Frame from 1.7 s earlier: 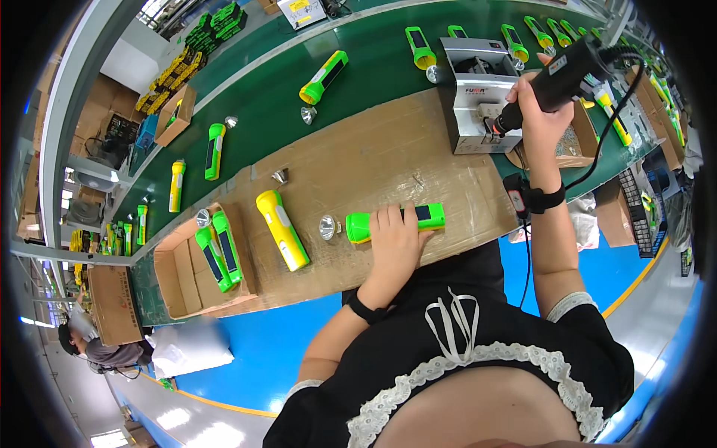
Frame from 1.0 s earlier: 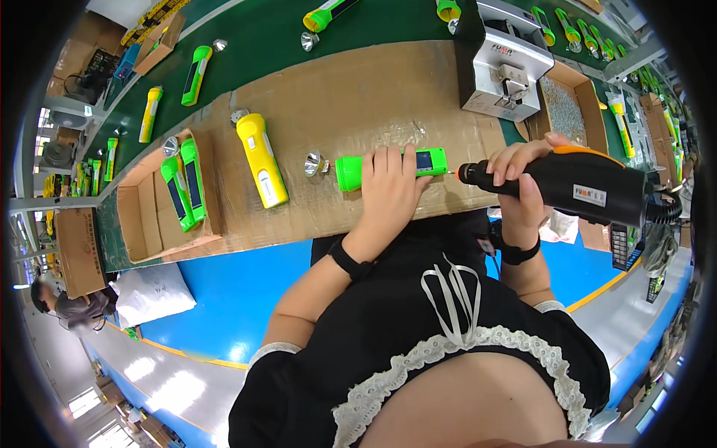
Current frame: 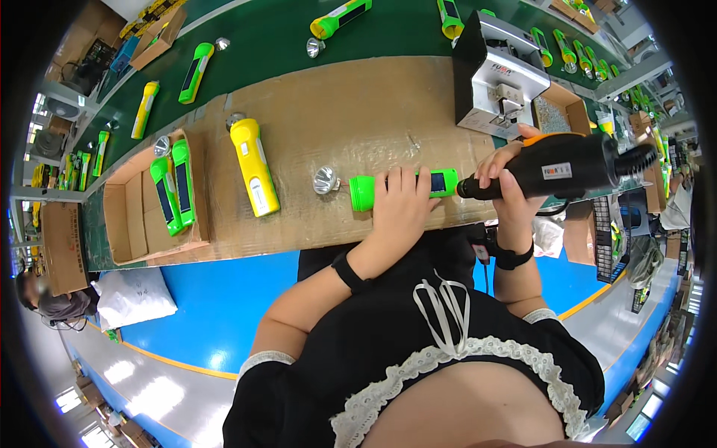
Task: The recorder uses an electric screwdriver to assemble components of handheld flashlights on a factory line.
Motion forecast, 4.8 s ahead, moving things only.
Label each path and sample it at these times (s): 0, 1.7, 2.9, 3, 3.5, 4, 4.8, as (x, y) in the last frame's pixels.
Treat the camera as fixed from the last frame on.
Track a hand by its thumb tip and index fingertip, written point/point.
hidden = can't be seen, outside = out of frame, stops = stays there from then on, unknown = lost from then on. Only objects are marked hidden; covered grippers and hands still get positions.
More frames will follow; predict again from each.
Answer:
black electric screwdriver: (549, 168) (568, 154) (608, 114) (592, 98) (572, 128) (522, 187) (487, 171)
green solar flashlight: (403, 187) (406, 192) (404, 188) (405, 187) (407, 184) (420, 177) (415, 176)
left hand: (434, 200)/(422, 169) (449, 200)/(442, 171) (450, 196)/(437, 171) (428, 202)/(416, 175) (389, 207)/(376, 174) (409, 199)/(395, 169) (394, 198)/(389, 168)
right hand: (498, 171)/(521, 123) (522, 146)/(543, 108) (576, 87)/(606, 75) (563, 76)/(586, 64) (537, 116)/(553, 84) (473, 185)/(501, 126) (413, 177)/(429, 140)

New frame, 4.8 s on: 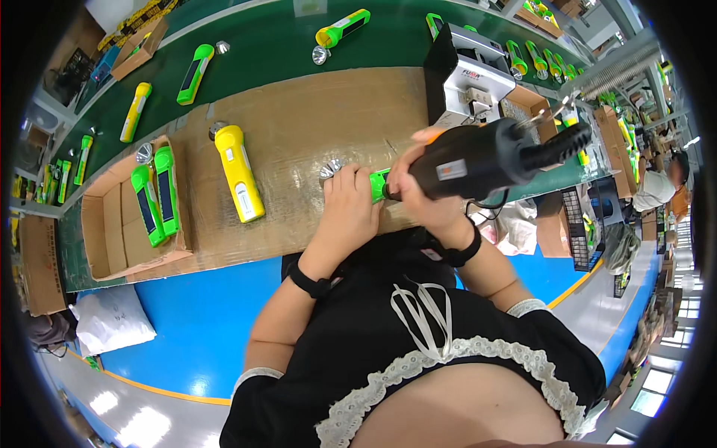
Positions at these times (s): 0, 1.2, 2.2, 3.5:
black electric screwdriver: (465, 162) (530, 130) (437, 110) (542, 190)
green solar flashlight: (392, 183) (399, 182) (378, 185) (322, 39)
left hand: (376, 202)/(371, 172) (378, 208)/(371, 176) (374, 206)/(367, 173) (219, 72)/(208, 69)
right hand: (398, 175)/(413, 138) (489, 126)/(502, 95) (384, 137)/(393, 102) (505, 177)/(530, 156)

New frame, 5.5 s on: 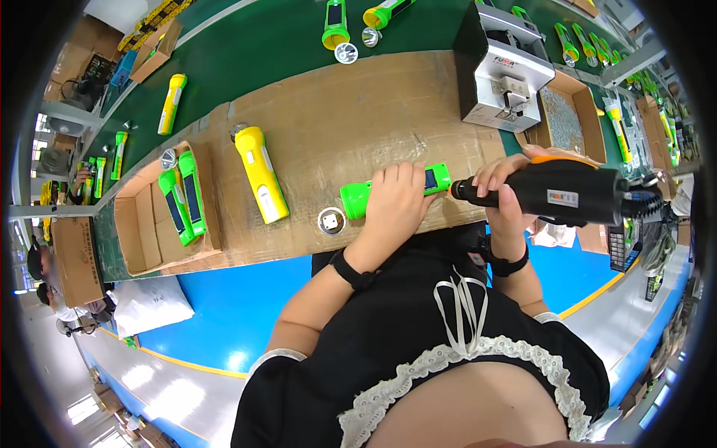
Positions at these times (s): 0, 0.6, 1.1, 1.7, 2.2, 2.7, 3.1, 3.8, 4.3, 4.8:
black electric screwdriver: (549, 190) (564, 177) (553, 166) (549, 167) (536, 158) (526, 157) (611, 140) (588, 137) (554, 136) (521, 129)
green solar flashlight: (395, 190) (366, 182) (369, 176) (369, 174) (358, 191) (348, 193) (369, 186) (388, 182) (379, 190) (365, 190)
left hand: (433, 195)/(420, 169) (435, 187)/(417, 154) (434, 174)/(414, 153) (433, 175)/(415, 153) (435, 195)/(423, 165) (436, 195)/(429, 166) (441, 194)/(432, 169) (448, 193)/(441, 166) stops
right hand: (499, 188)/(527, 143) (547, 172)/(569, 122) (536, 157)/(565, 120) (532, 157)/(560, 122) (485, 162)/(508, 114) (473, 160)/(494, 120) (587, 111)/(620, 98) (557, 128)/(569, 89) (500, 134)/(523, 95) (464, 139)/(479, 108)

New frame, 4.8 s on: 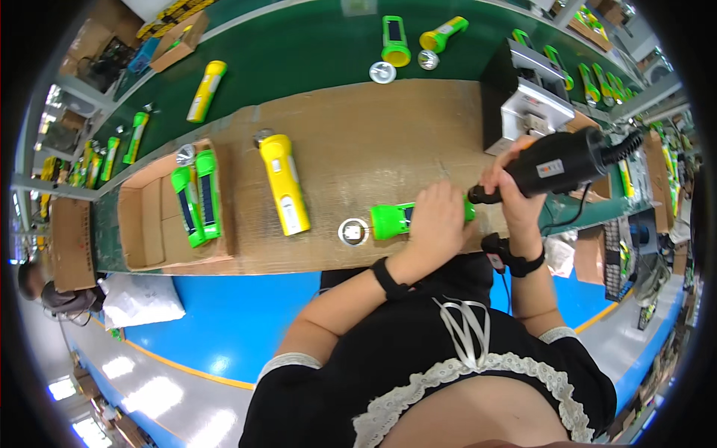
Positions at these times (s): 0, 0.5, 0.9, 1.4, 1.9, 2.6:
black electric screwdriver: (546, 168) (617, 181) (609, 140) (597, 182) (541, 229) (522, 218)
green solar flashlight: (422, 216) (419, 215) (422, 215) (439, 206) (434, 203) (432, 204)
left hand: (471, 224)/(461, 194) (464, 224)/(464, 197) (404, 234)/(399, 201) (423, 223)/(415, 193) stops
right hand: (495, 174)/(510, 145) (596, 158)/(620, 130) (587, 120)/(609, 107) (569, 175)/(582, 131) (494, 222)/(528, 166) (458, 220)/(485, 173)

